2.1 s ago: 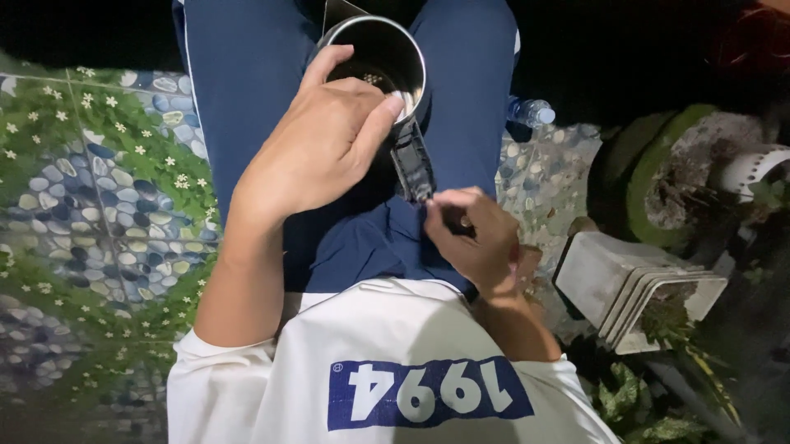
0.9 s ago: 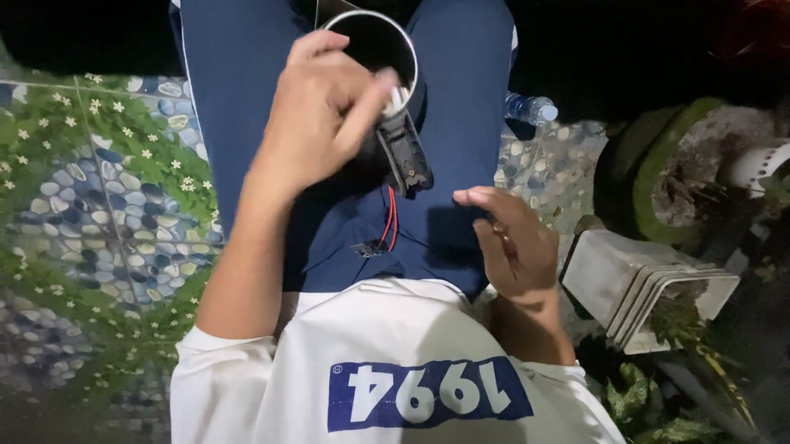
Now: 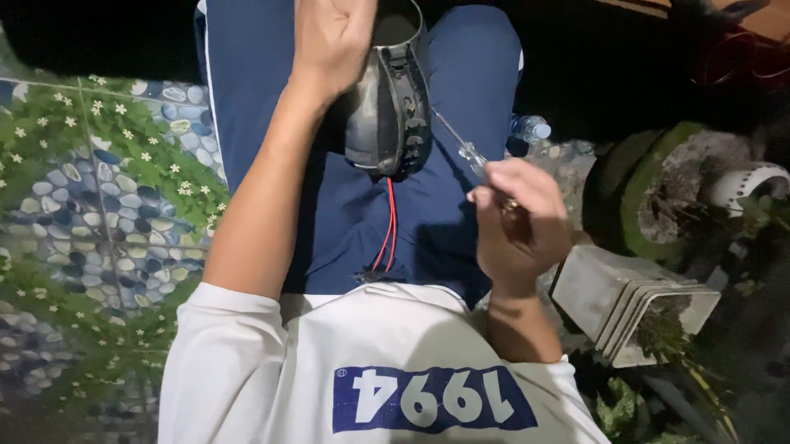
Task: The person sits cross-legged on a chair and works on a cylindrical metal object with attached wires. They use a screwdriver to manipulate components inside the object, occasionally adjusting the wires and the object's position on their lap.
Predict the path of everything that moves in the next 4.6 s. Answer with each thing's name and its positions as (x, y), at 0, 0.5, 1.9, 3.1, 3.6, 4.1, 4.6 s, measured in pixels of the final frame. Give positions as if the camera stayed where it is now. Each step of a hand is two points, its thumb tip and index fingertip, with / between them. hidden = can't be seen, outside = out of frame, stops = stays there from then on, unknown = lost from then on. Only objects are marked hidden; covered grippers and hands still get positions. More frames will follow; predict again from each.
clear-handled screwdriver: (474, 159) (444, 147) (436, 135) (447, 126) (481, 212) (443, 240) (410, 264)
left hand: outside/(330, 18) outside/(333, 23) outside/(332, 25) outside/(334, 36) outside/(341, 59) outside/(356, 68) outside/(348, 60)
right hand: (481, 193)/(497, 179) (459, 175)/(463, 166) (444, 159)/(454, 150) (458, 145)/(470, 144) (510, 219)/(505, 229) (342, 267)/(339, 252) (380, 256)/(371, 256)

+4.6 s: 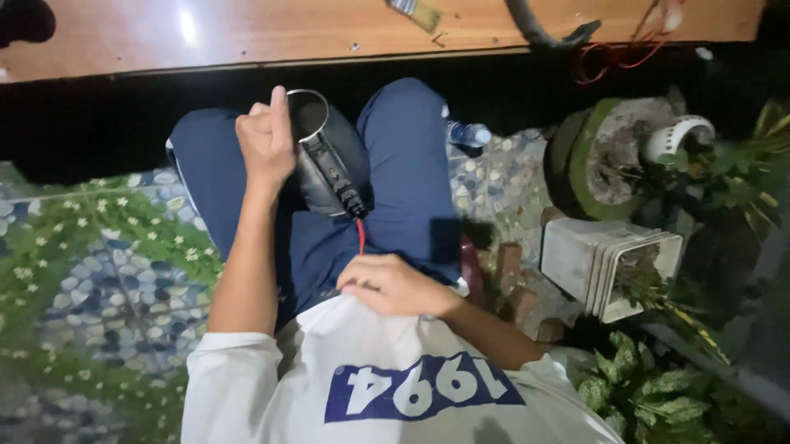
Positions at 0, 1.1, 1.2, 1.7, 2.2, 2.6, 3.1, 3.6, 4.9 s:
steel electric kettle with red wires: (326, 157) (309, 156) (308, 157) (302, 162) stops
clear-handled screwdriver: (368, 286) (373, 224) (368, 228) (370, 220) (361, 227) (362, 227) (364, 225) (369, 222) (364, 227)
left hand: (280, 97)/(289, 144) (264, 131)/(284, 185) (264, 133)/(283, 191) (274, 142)/(283, 196) (311, 150)/(294, 186) (320, 175)/(300, 185) (325, 177)/(304, 186) (326, 182)/(304, 187) (324, 184)/(303, 190)
right hand: (344, 286)/(337, 287) (342, 206)/(349, 209) (338, 207)/(346, 211) (338, 209)/(341, 200) (334, 210)/(325, 202) (333, 212)/(324, 211) (330, 210)/(321, 209) (332, 215)/(335, 205) (323, 215)/(326, 209)

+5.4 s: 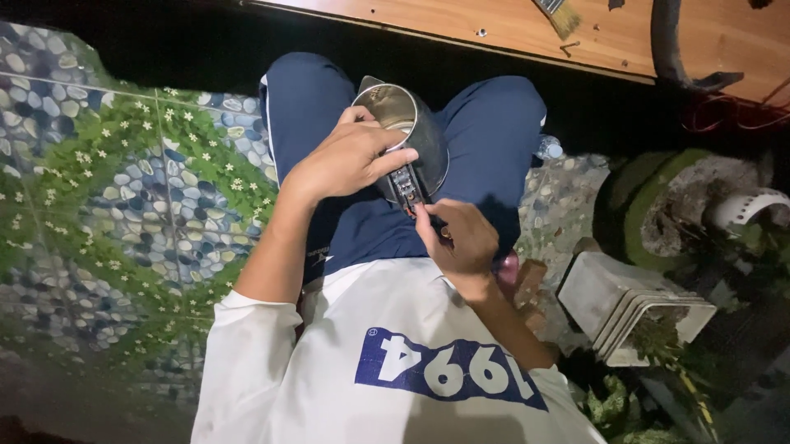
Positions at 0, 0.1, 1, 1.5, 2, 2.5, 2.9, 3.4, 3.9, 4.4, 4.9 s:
steel electric kettle with red wires: (402, 138) (401, 137) (401, 139) (397, 140) (400, 138) (408, 132) (440, 69) (497, 31) outside outside outside
clear-handled screwdriver: (443, 232) (444, 234) (447, 237) (457, 242) (447, 233) (463, 225) (497, 198) (541, 167) (605, 112) (587, 134) (601, 115)
left hand: (413, 159)/(388, 164) (413, 159)/(386, 165) (411, 151)/(392, 167) (409, 144)/(393, 168) (411, 145)/(398, 167) (397, 116)/(393, 161) outside/(410, 76) outside/(464, 6) outside outside outside
right hand: (418, 206)/(424, 208) (418, 205)/(424, 211) (420, 211)/(428, 216) (428, 227)/(439, 214) (416, 209)/(423, 214) (433, 200)/(439, 215) (480, 171)/(476, 179) (512, 137)/(518, 150) (578, 67)/(569, 82) (569, 85)/(560, 94) (580, 60)/(573, 70)

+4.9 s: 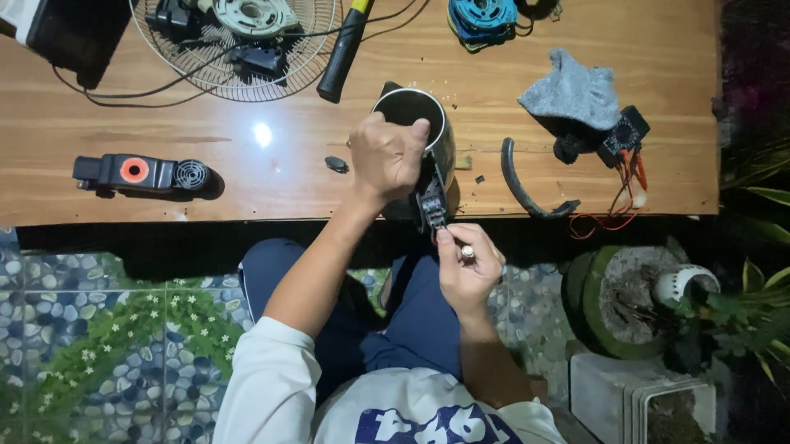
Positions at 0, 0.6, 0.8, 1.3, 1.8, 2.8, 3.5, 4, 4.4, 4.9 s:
steel electric kettle with red wires: (417, 150) (421, 150) (419, 150) (418, 149) (418, 151) (401, 282) (375, 297) stops
clear-handled screwdriver: (467, 253) (480, 241) (475, 237) (464, 246) (468, 238) (454, 354) (432, 360) stops
left hand: (424, 127)/(403, 167) (427, 140)/(408, 175) (425, 142)/(409, 176) (427, 140)/(407, 174) (424, 138)/(408, 176) (386, 259)/(379, 294) (370, 290)/(368, 323) (373, 289)/(372, 320) stops
right hand: (444, 227)/(442, 233) (440, 212)/(461, 230) (437, 213)/(454, 216) (434, 211)/(439, 213) (434, 218)/(449, 207) (417, 345)/(426, 335) (400, 347)/(408, 337) stops

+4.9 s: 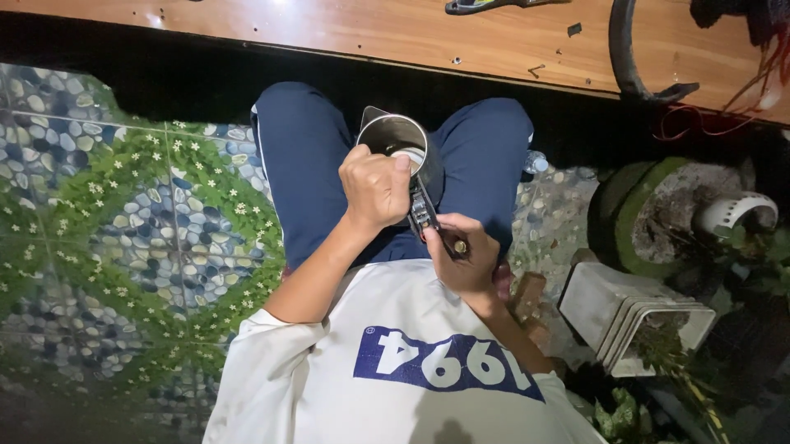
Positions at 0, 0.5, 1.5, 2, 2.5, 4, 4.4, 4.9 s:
clear-handled screwdriver: (459, 247) (460, 244) (461, 236) (465, 233) (465, 231) (451, 246) (462, 244) (457, 252)
left hand: (402, 157)/(397, 194) (404, 155)/(395, 195) (411, 146)/(396, 191) (436, 170)/(413, 181) (423, 179)/(420, 160) (414, 191)/(400, 191) (415, 189)/(405, 187) (416, 190)/(412, 180)

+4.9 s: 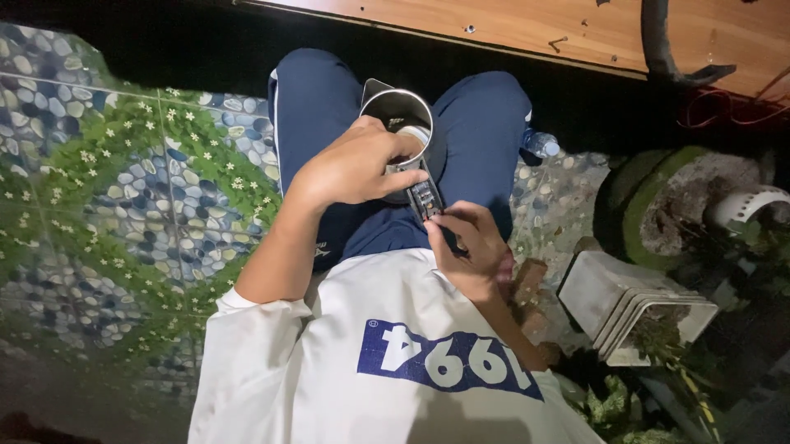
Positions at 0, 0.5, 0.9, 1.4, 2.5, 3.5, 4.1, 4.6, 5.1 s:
clear-handled screwdriver: (460, 244) (460, 240) (464, 227) (461, 224) (454, 238) (466, 227) (466, 238) stops
right hand: (428, 217)/(434, 217) (430, 217)/(436, 215) (432, 204)/(439, 206) (432, 201)/(444, 203) (423, 210)/(435, 206) (430, 202)/(439, 208) (432, 205)/(439, 208) stops

